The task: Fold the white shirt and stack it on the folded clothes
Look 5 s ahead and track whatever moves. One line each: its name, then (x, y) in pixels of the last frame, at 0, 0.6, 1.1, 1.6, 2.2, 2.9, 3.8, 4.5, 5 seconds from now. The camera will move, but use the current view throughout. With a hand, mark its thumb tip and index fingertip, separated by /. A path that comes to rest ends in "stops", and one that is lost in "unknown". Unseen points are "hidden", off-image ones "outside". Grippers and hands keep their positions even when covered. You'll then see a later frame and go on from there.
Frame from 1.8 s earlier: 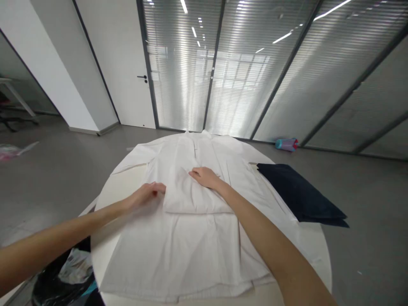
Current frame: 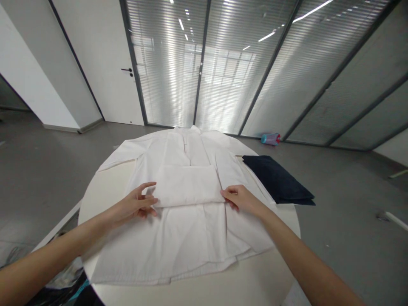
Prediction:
left hand: (159, 199)/(156, 186) (161, 191)/(153, 194) (155, 188)/(152, 179) (174, 180)/(176, 171) (182, 187)/(182, 173) (168, 181)/(166, 171) (164, 196)/(166, 185) (177, 190)/(183, 176) (176, 133)/(172, 134)
right hand: (219, 191)/(227, 201) (218, 189)/(222, 193) (219, 187)/(220, 184) (209, 176)/(207, 171) (197, 182)/(200, 171) (217, 178)/(219, 169) (219, 191)/(218, 181) (192, 186)/(194, 173) unknown

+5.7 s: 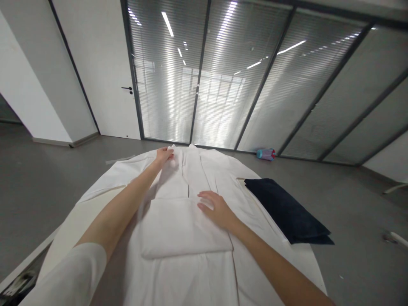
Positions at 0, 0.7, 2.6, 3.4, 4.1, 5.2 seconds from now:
folded white shirt: (186, 208) (188, 208) (186, 208) (188, 213) (188, 216) (187, 213)
right hand: (197, 200)/(196, 195) (184, 176)/(184, 178) (210, 187)/(215, 192) (226, 236)/(228, 228) (202, 221)/(200, 207) (207, 179)/(208, 187)

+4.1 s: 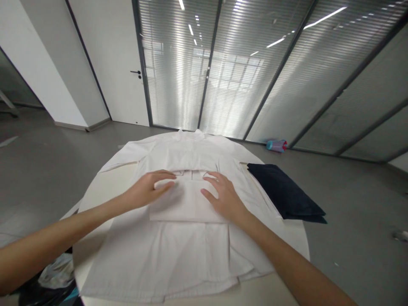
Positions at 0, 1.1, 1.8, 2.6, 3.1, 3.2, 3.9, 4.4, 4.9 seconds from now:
left hand: (173, 188)/(177, 181) (175, 161)/(170, 155) (174, 171)/(174, 165) (170, 158)/(173, 153) (171, 154)/(174, 153) (173, 154)/(175, 152) (169, 155)/(170, 151) (171, 171)/(173, 164) (175, 165)/(174, 163)
right hand: (203, 192)/(203, 183) (211, 161)/(211, 167) (210, 174)/(212, 163) unknown

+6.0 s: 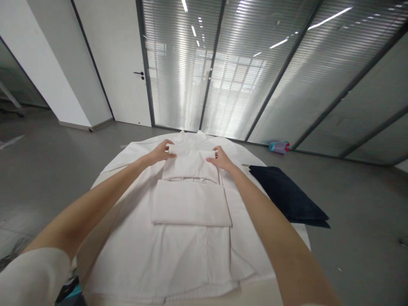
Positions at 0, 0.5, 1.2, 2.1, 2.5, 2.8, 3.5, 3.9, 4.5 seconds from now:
folded white shirt: (192, 188) (190, 198) (193, 197) (193, 195) (192, 198) (193, 198) (191, 196) (195, 171) (197, 188)
left hand: (179, 157)/(175, 145) (163, 194)/(171, 186) (165, 195)/(183, 188) (159, 188)/(177, 183) (189, 193)/(194, 184) (190, 207)/(192, 186) (171, 188)/(169, 181) (170, 176)/(175, 166) (194, 184)/(197, 179)
right hand: (205, 158)/(211, 151) (223, 203)/(214, 199) (224, 194)/(210, 185) (223, 188)/(210, 183) (190, 184)/(190, 176) (195, 198)/(200, 181) (208, 192)/(212, 187) (227, 178)/(225, 168) (195, 175)/(193, 168)

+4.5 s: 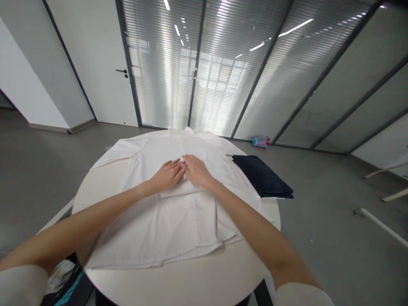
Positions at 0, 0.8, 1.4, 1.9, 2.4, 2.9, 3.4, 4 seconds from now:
folded white shirt: (186, 176) (187, 177) (188, 177) (192, 175) (194, 174) (213, 169) (267, 169) (263, 176)
left hand: (183, 172)/(186, 168) (166, 164)/(164, 167) (168, 168)/(165, 165) (168, 170)/(173, 165) (181, 174)/(176, 175) (186, 183)/(184, 185) (188, 189)/(185, 193) (188, 192)/(186, 195)
right hand: (184, 165)/(182, 159) (209, 169)/(214, 174) (208, 176)/(216, 179) (217, 156)/(216, 157) (205, 161)/(200, 165) (219, 159)/(219, 153) (271, 162)/(267, 159) (245, 159)/(247, 156)

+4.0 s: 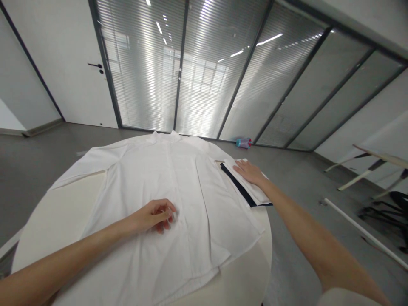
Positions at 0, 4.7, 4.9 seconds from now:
unfolded white button-up shirt: (161, 190) (158, 202) (159, 201)
left hand: (177, 213)/(174, 214) (96, 147)/(90, 143) (123, 144)/(121, 143)
right hand: (234, 165)/(235, 161) (186, 168)/(189, 163) (195, 150)/(196, 148)

